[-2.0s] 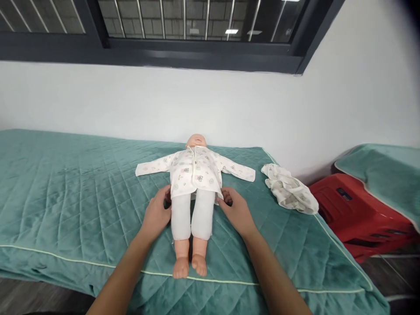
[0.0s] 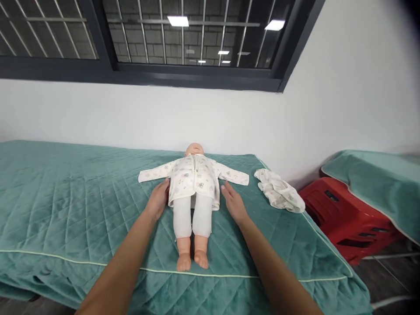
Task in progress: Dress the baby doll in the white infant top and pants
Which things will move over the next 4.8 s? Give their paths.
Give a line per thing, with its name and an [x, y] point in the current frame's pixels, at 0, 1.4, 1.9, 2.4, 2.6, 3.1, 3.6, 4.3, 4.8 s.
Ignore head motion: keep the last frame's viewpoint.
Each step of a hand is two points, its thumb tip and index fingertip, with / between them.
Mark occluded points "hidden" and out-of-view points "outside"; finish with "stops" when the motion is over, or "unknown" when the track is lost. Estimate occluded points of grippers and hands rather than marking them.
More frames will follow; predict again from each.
white printed infant top: [194, 178] hidden [199, 170] [199, 169] [197, 166] [199, 163] [198, 159] [197, 165] [197, 165]
white printed infant pants: [280, 192] [280, 192] [280, 192] [280, 192] [280, 192] [280, 192] [280, 192] [280, 192] [268, 193]

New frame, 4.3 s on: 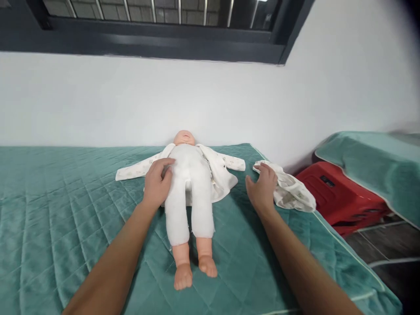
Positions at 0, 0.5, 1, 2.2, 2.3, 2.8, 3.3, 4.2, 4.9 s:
white printed infant pants: [289, 190] [279, 197] outside hidden hidden hidden outside [177, 305] [176, 299]
left hand: [170, 170]/[176, 163] [180, 233]/[190, 229] [198, 294]/[210, 262] unknown
right hand: [251, 175]/[255, 166] [281, 184]/[282, 184] unknown

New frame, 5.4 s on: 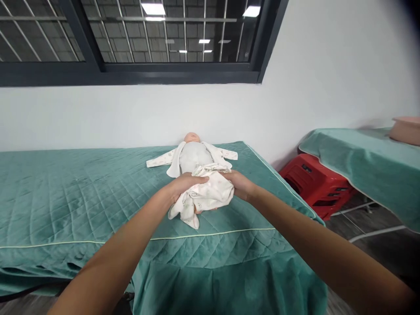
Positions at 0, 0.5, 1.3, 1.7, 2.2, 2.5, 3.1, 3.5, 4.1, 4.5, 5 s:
white printed infant pants: [205, 192] [207, 211] [205, 187] [206, 181] [203, 178] [197, 177] [198, 178] [196, 179] [195, 180] [196, 179] [200, 179]
left hand: [212, 180]/[211, 183] [211, 200]/[209, 199] [214, 161]/[214, 165] [214, 156]/[213, 158] [206, 158]/[205, 158] [196, 161]/[193, 162] [196, 163]/[193, 161] [194, 158]/[195, 159] [194, 158]/[196, 157] [191, 158]/[194, 158] [193, 160]/[195, 162]

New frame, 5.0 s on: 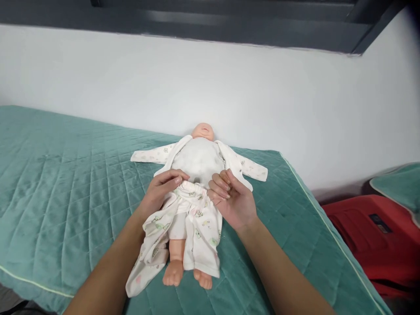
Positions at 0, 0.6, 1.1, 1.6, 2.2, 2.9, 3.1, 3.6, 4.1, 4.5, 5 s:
white printed infant pants: [185, 219] [185, 219] [184, 219] [184, 219] [181, 225] [185, 227] [191, 224] [188, 222] [189, 225] [189, 240] [195, 259]
left hand: [183, 178]/[187, 179] [183, 179]/[186, 179] [181, 177]/[185, 175] [181, 177]/[184, 176] [189, 185]/[184, 179] [188, 181]/[184, 183] [198, 197]/[196, 196] [190, 184]/[188, 184] [190, 191]/[195, 190] [179, 227]/[190, 222] [176, 300]/[181, 262]
right hand: [226, 171]/[233, 185] [227, 169]/[232, 185] [219, 173]/[202, 174] [221, 173]/[221, 189] [182, 201]/[191, 203] [184, 205]/[184, 199] [197, 180]/[195, 179] [184, 204]/[179, 196] [189, 193]/[186, 184] [197, 205]/[184, 201] [194, 220]/[192, 214]

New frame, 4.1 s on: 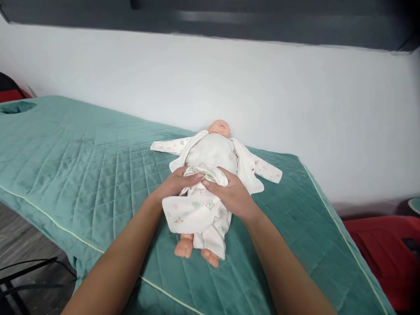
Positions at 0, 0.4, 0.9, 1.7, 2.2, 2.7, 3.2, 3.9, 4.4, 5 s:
white printed infant pants: [200, 210] [199, 225] [203, 245] [197, 234] [194, 222] [196, 212] [202, 207] stops
left hand: [206, 176]/[209, 178] [195, 203]/[203, 203] [186, 263]/[191, 238] [182, 224]/[178, 232] [185, 197]/[184, 193] [181, 182]/[183, 177] [187, 173]/[186, 166] [182, 175]/[184, 170] [184, 156]/[183, 155] [169, 142]/[165, 147]
right hand: [204, 179]/[201, 173] [209, 193]/[197, 188] [205, 207]/[203, 201] [198, 209]/[201, 203] [199, 205]/[200, 198] [205, 194]/[205, 194] [212, 185]/[211, 180] [222, 180]/[223, 173] [247, 167]/[246, 164] [255, 174]/[258, 173]

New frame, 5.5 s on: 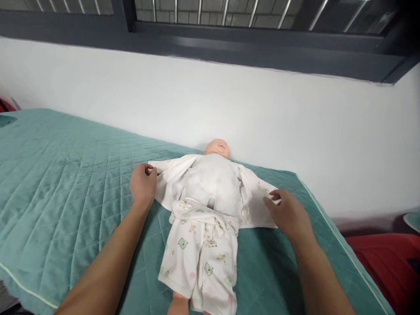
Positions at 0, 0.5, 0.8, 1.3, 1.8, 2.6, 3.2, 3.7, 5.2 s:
white printed infant pants: [203, 249] [200, 255] [201, 254] [204, 240] [202, 238] [202, 237] [208, 240] [208, 238] [210, 235]
left hand: [156, 168]/[155, 169] [201, 219]/[204, 211] [204, 217]/[204, 216] [189, 180]/[185, 183] [190, 184]/[186, 186] unknown
right hand: [264, 197]/[266, 196] [209, 217]/[218, 220] [210, 228]/[225, 232] [242, 196]/[237, 202] [234, 200]/[241, 210] [236, 205]/[235, 200] [236, 202]/[235, 195] [233, 204]/[234, 197] [238, 201]/[232, 190]

